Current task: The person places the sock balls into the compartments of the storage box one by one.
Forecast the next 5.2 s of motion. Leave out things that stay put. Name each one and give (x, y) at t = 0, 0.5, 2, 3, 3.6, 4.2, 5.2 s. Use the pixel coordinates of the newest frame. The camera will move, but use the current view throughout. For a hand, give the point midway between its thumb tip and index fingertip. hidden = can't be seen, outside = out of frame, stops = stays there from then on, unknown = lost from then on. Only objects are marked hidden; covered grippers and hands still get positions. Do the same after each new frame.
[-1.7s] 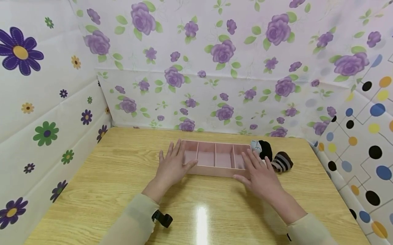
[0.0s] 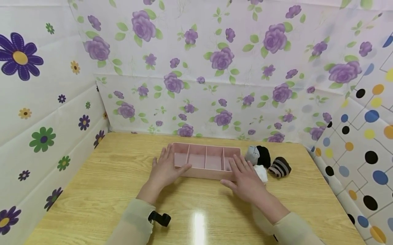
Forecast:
light gray sock ball: (252, 154) (252, 154) (252, 154) (250, 155) (249, 152) (249, 150) (240, 154)
right hand: (223, 168) (225, 166) (245, 149) (245, 153) (244, 149) (244, 144) (236, 149)

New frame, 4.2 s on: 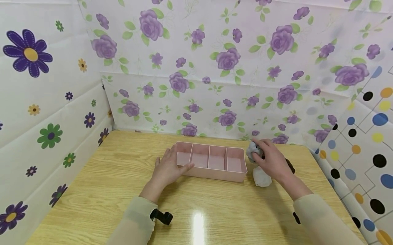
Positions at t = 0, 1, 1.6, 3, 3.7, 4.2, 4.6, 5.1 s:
light gray sock ball: (254, 151) (245, 154) (238, 158) (234, 162) stops
right hand: (248, 145) (241, 150) (234, 152) (253, 158) (255, 167) (254, 171) stops

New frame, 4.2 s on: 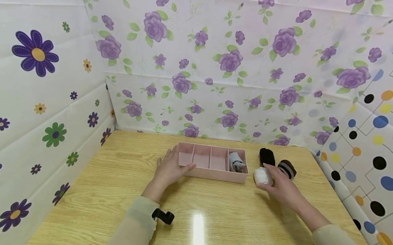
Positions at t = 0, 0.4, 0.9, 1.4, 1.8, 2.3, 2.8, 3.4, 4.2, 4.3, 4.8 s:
white sock ball: (263, 177) (263, 177) (263, 177) (263, 177) (263, 177) (263, 168) (254, 160) (239, 157) (223, 156) (222, 156) (221, 159)
right hand: (256, 172) (255, 173) (255, 172) (255, 172) (256, 171) (256, 163) (248, 156) (234, 152) (219, 152) (218, 153) (216, 154)

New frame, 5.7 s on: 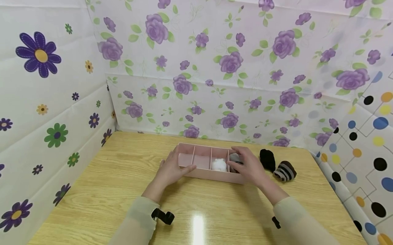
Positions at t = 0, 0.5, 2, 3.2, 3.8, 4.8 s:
brown and gray striped sock ball: (285, 171) (285, 171) (285, 171) (284, 169) (284, 170) (284, 157)
right hand: (228, 154) (244, 155) (280, 164) (276, 166) (276, 166) (275, 153)

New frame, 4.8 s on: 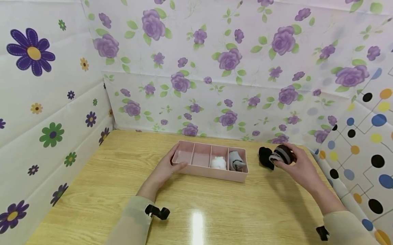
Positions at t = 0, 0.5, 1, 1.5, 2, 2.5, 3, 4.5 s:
brown and gray striped sock ball: (283, 155) (262, 151) (242, 148) (225, 148) (210, 149) (203, 152) (201, 159) (201, 159)
right hand: (274, 151) (253, 147) (234, 146) (218, 145) (203, 146) (197, 148) (198, 148) (245, 147)

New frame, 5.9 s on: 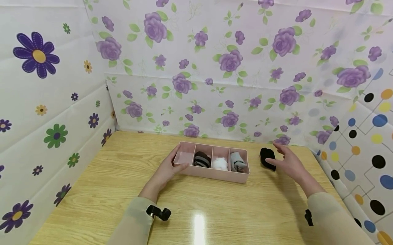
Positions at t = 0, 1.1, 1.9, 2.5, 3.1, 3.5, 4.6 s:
black sock ball: (268, 159) (268, 159) (267, 156) (254, 148) (234, 145) (218, 146) (193, 148)
right hand: (265, 149) (261, 157) (260, 154) (249, 147) (230, 145) (214, 145) (190, 145)

